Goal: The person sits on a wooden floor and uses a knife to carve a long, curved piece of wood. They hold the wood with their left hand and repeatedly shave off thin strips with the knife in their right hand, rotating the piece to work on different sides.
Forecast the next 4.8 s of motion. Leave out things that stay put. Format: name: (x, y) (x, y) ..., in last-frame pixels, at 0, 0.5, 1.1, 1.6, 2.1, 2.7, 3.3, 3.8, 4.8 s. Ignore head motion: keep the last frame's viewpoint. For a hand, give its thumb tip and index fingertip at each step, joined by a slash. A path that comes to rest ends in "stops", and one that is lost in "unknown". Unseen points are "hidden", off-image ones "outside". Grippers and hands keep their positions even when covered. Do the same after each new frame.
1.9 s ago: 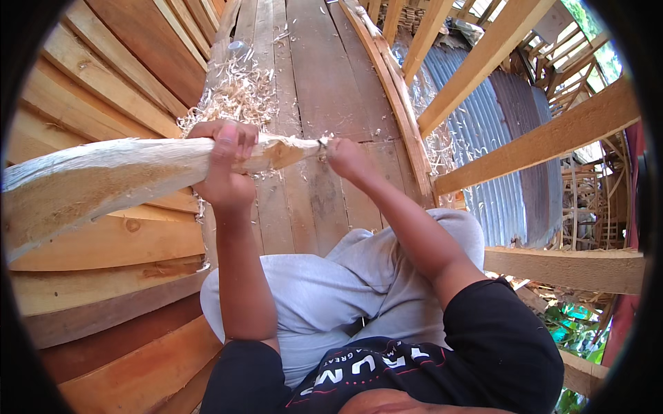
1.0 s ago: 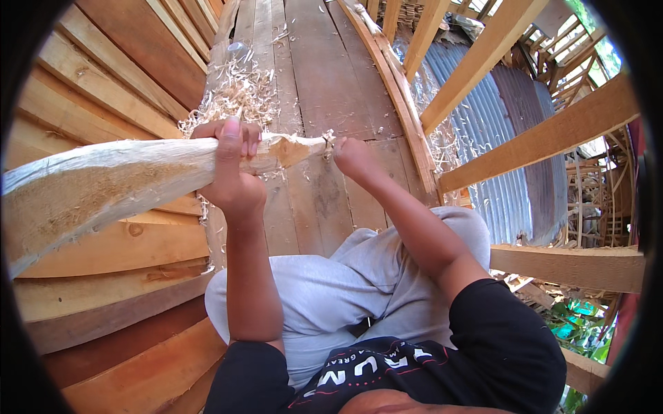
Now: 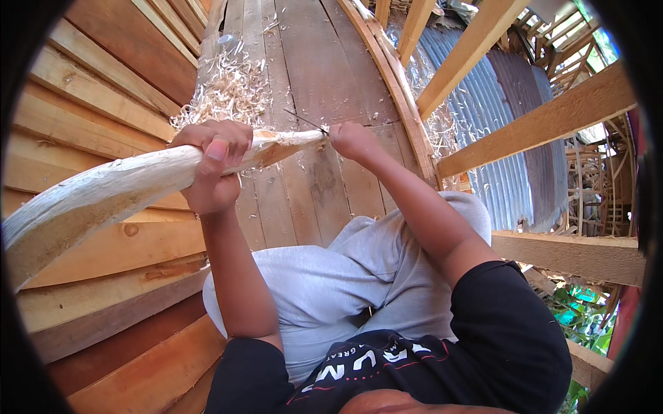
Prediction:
long pale carved wooden stick: (168, 172) (162, 173) (165, 167) (164, 166) (168, 168) (162, 168) (164, 175) (154, 183) (141, 191)
knife with dark handle: (324, 131) (318, 134) (326, 133) (314, 136) (318, 132) (328, 132) (355, 117) (362, 110) (362, 110)
left hand: (215, 147)/(216, 155) (213, 145)/(212, 155) (214, 134)/(216, 141) (203, 135)/(205, 144) (205, 142)/(205, 149) (205, 136)/(205, 149) (207, 144)/(210, 151) (177, 155)/(182, 162) (171, 157)/(175, 168)
right hand: (336, 126)/(336, 135) (334, 131)/(336, 141) (341, 130)/(343, 138) (329, 134)/(332, 143) (326, 130)/(330, 141) (336, 132)/(342, 140) (352, 103)/(361, 118) (351, 135)/(353, 127) (347, 114)/(350, 104)

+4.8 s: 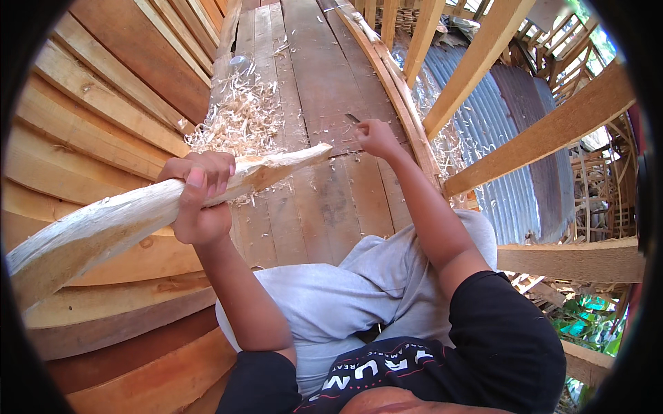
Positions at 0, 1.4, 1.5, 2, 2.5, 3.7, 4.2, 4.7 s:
long pale carved wooden stick: (164, 203) (170, 204) (170, 203) (172, 201) (173, 205) (161, 205) (153, 204) (143, 211)
left hand: (194, 174)/(197, 184) (156, 180)/(165, 197) (159, 179)/(165, 187) (161, 175)/(167, 185) (156, 177)/(167, 196) (146, 185)/(156, 199) (146, 185)/(155, 194) (149, 181)/(153, 187)
right hand: (358, 136)/(361, 127) (354, 153)/(352, 153) (349, 157)/(349, 157) (355, 142)/(352, 141) (345, 134)/(344, 124) (346, 138)/(341, 119) (345, 140)/(341, 139) (341, 170)/(347, 158)

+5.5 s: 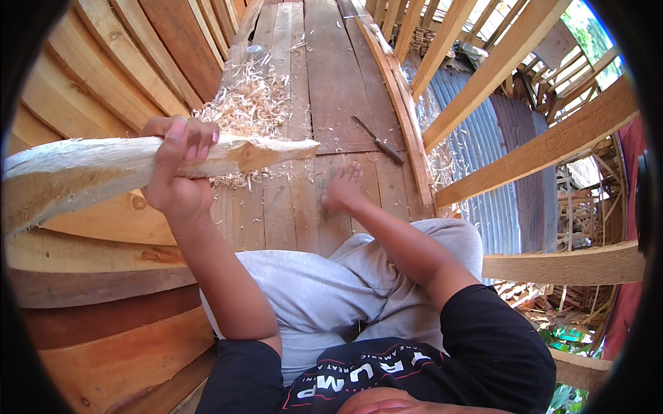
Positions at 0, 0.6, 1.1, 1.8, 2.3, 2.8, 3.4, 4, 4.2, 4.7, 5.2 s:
long pale carved wooden stick: (164, 159) (163, 162) (161, 162) (165, 164) (154, 180) (152, 190) (147, 193) (152, 158) (159, 148) (164, 117) (173, 130)
knife with dark handle: (378, 142) (378, 142) (378, 142) (378, 142) (378, 142) (378, 142) (378, 142) (378, 142) (379, 144) (375, 134) (355, 146)
left hand: (175, 127)/(174, 147) (175, 129)/(175, 147) (175, 133)/(175, 142) (168, 142)/(171, 159) (150, 162)/(152, 177) (136, 170)/(139, 185) (135, 172)/(140, 185) (196, 131)/(194, 143) (218, 123)/(212, 134) (255, 117)/(249, 125) (267, 118)/(261, 124)
right hand: (325, 191)/(336, 164) (331, 166)/(357, 146) (332, 156)/(352, 139) (321, 158)/(323, 135) (318, 177)/(305, 166) (315, 176)/(308, 149) (318, 162)/(312, 140) (368, 130)/(365, 121) (389, 140)/(389, 136) (381, 150)/(383, 148) (356, 157)/(355, 157)

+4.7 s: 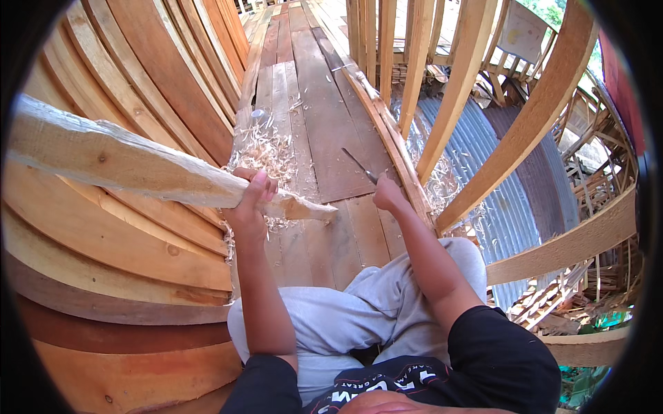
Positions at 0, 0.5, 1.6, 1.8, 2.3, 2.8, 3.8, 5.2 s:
long pale carved wooden stick: (192, 180) (199, 189) (228, 198) (230, 198) (232, 198) hidden hidden (231, 199)
knife with dark handle: (369, 174) (349, 188) (337, 170) (350, 169) (350, 162) (348, 165) (347, 170) (330, 189)
right hand: (377, 188)/(380, 185) (353, 197)/(353, 197) (332, 188)/(332, 186) (336, 194)/(342, 183) (351, 196)/(350, 180) (348, 199)/(348, 183) (341, 202)/(345, 188) (334, 196)/(334, 204)

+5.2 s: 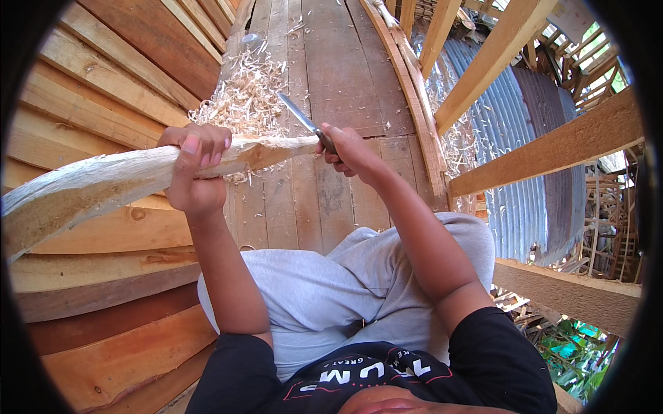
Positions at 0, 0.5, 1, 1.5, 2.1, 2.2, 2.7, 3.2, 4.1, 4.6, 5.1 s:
long pale carved wooden stick: (164, 169) (159, 167) (163, 164) (156, 163) (165, 164) (162, 161) (170, 168) (163, 168) (165, 189) (170, 171) (162, 182)
knife with dark handle: (319, 134) (320, 154) (319, 156) (311, 143) (300, 152) (309, 150) (332, 152) (320, 137) (327, 112) (320, 138) (316, 144)
left hand: (189, 142)/(193, 154) (179, 142)/(182, 152) (184, 139)/(185, 149) (179, 129)/(180, 143) (196, 128)/(198, 137) (198, 125)/(199, 133) (222, 131)/(219, 141) (200, 147)/(198, 139) (195, 153)/(181, 156) (212, 159)/(197, 132) (194, 174)/(191, 157)
right hand: (326, 140)/(325, 150) (328, 150)/(333, 175) (327, 150)/(328, 177) (315, 140)/(321, 159) (309, 147)/(310, 165) (320, 147)/(321, 163) (335, 153)/(336, 171) (323, 132)/(326, 152) (321, 128)/(326, 129) (319, 139)/(322, 157) (317, 144)/(319, 164)

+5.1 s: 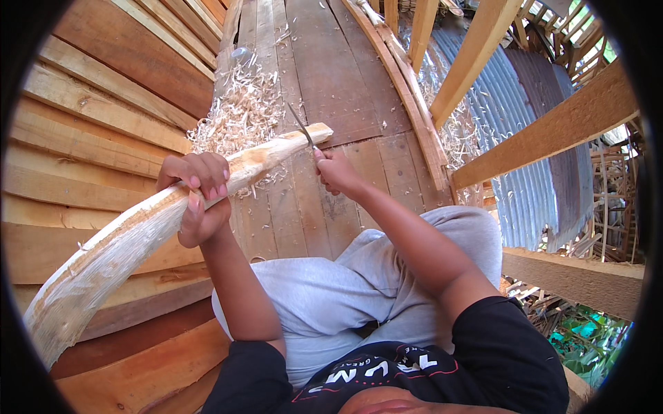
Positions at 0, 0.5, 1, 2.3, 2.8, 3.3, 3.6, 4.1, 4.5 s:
long pale carved wooden stick: (166, 209) (161, 202) (155, 204) stops
knife with dark handle: (315, 151) (307, 159) (290, 163) (307, 167) (308, 169) (302, 165) (301, 159) (298, 166) (293, 163)
left hand: (194, 199)/(190, 182) (180, 186)/(177, 184) (171, 179)/(169, 182) (159, 178)/(155, 183) (165, 177)/(158, 180) stops
right hand: (315, 151)/(319, 171) (305, 165)/(308, 182) (292, 168)/(302, 184) (314, 164)/(325, 186) (315, 166)/(327, 190) (302, 173)/(319, 184) (301, 167)/(315, 180) (298, 175)/(303, 190) (293, 172)/(304, 189)

